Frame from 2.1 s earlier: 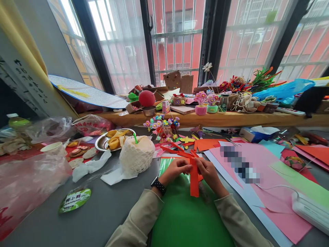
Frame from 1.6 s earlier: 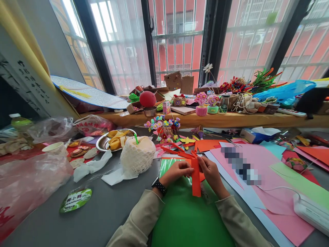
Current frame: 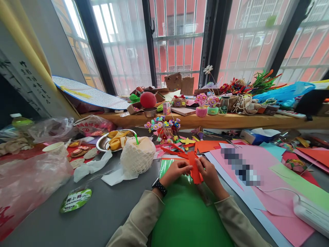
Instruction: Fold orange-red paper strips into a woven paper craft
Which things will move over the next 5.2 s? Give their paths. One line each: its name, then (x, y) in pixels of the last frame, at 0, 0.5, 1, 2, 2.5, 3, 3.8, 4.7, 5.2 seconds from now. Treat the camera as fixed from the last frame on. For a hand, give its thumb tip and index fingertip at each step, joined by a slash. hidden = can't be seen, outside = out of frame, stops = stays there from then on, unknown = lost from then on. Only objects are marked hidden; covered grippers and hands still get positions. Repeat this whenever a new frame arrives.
folded orange-red paper strip: (194, 168) (193, 165) (190, 160) (188, 157) (191, 159) (191, 160) (191, 157) stops
left hand: (193, 167)/(191, 171) (192, 165)/(190, 169) (191, 163)/(188, 167) (189, 163)/(189, 165) (190, 164)/(192, 159) (190, 164)/(191, 164) (186, 163)/(188, 164) (189, 164)/(191, 163) (183, 159)/(185, 158)
right hand: (197, 160)/(197, 167) (196, 161)/(196, 167) (195, 161)/(195, 167) (195, 161)/(194, 161) (196, 164)/(194, 163) (194, 164)/(193, 164) (200, 162)/(197, 157) (195, 164)/(191, 162) (200, 161)/(197, 159)

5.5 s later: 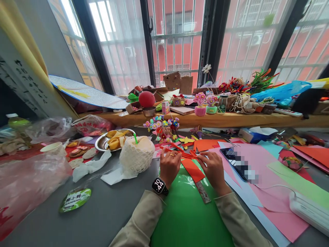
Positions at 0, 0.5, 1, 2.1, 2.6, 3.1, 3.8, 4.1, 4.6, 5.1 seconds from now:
folded orange-red paper strip: (189, 156) (194, 150) (189, 159) (189, 162) (191, 166) (191, 171) (192, 172) (191, 171) (189, 168) (188, 170)
left hand: (181, 156)/(183, 155) (181, 157)/(183, 156) (189, 161)/(190, 166) (188, 161)/(190, 160) (189, 161)/(189, 163) (190, 163)/(191, 165) (191, 165)/(192, 169) (190, 163)/(190, 168) (188, 160)/(190, 162) (189, 161)/(191, 163)
right hand: (199, 159)/(196, 157) (201, 157)/(199, 156) (194, 160)/(192, 163) (193, 163)/(189, 165) (196, 160)/(194, 159) (195, 160)/(194, 161) (195, 160)/(195, 159) (195, 161)/(192, 158) (195, 165)/(187, 156) (196, 160)/(190, 156)

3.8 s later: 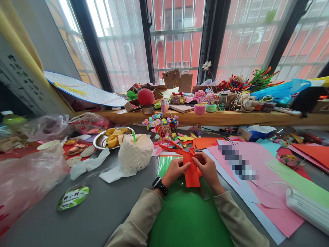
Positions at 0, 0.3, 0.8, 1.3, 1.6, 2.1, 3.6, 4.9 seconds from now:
folded orange-red paper strip: (191, 170) (190, 169) (188, 166) (187, 168) (189, 171) (189, 173) (187, 171) (184, 154)
left hand: (190, 163)/(191, 167) (190, 161)/(189, 166) (187, 158)/(189, 161) (188, 159)/(190, 161) (191, 163)/(193, 166) (191, 163)/(192, 167) (188, 161)/(190, 166) (190, 161)/(189, 164)
right hand: (194, 158)/(194, 157) (194, 159)/(191, 156) (194, 163)/(187, 154) (196, 159)/(190, 154) (194, 158)/(191, 160) (193, 158)/(191, 161) (192, 160)/(192, 165) (195, 157)/(197, 163)

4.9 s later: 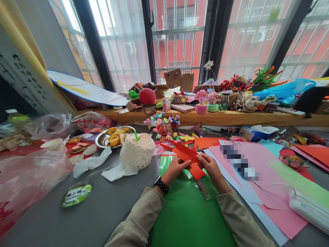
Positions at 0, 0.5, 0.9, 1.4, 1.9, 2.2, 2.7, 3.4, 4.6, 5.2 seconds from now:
left hand: (191, 161)/(190, 164) (185, 155)/(184, 155) (186, 156)/(185, 158) (189, 159)/(188, 162) (193, 164)/(190, 161) (192, 162)/(188, 156) (192, 163)/(188, 156) (190, 161)/(187, 154) stops
right hand: (196, 156)/(198, 163) (196, 158)/(193, 153) (191, 164)/(188, 163) (192, 161)/(190, 161) (192, 161)/(192, 160) (195, 158)/(197, 153) (194, 159)/(194, 163) (192, 161)/(193, 164) (189, 163)/(190, 166) (191, 161)/(189, 164)

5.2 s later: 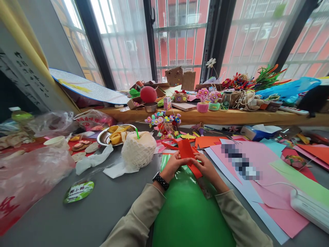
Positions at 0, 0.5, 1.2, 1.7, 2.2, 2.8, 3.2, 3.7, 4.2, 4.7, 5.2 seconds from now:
folded orange-red paper strip: (186, 151) (193, 158) (192, 167) (191, 165) (187, 166) stops
left hand: (191, 159)/(188, 152) (196, 168)/(197, 159) (191, 158)/(193, 158) (188, 155)/(191, 154) (188, 155)/(190, 154) (192, 159)/(193, 158) (191, 158)/(193, 160) (192, 160)/(194, 161) (193, 161)/(194, 163) (192, 160)/(193, 162) (191, 158)/(191, 162)
right hand: (192, 160)/(190, 163) (200, 153)/(198, 155) (197, 157)/(195, 153) (196, 161)/(189, 153) (195, 161)/(188, 154) (195, 157)/(193, 159) (194, 158)/(192, 158) (194, 159)/(193, 159) (195, 157)/(194, 159) (195, 157)/(195, 161) (193, 159)/(194, 164)

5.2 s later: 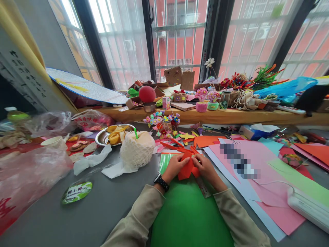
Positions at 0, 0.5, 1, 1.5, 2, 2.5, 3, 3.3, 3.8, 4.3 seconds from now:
folded orange-red paper strip: (186, 167) (186, 168) (186, 167) (186, 152) stops
right hand: (192, 158)/(193, 163) (193, 158)/(193, 161) (195, 157)/(196, 161) (197, 154)/(198, 157) (192, 158)/(192, 161) (194, 160)/(190, 159) (193, 159)/(191, 159) (193, 157)/(193, 158) (193, 157)/(195, 151) (193, 157)/(193, 160)

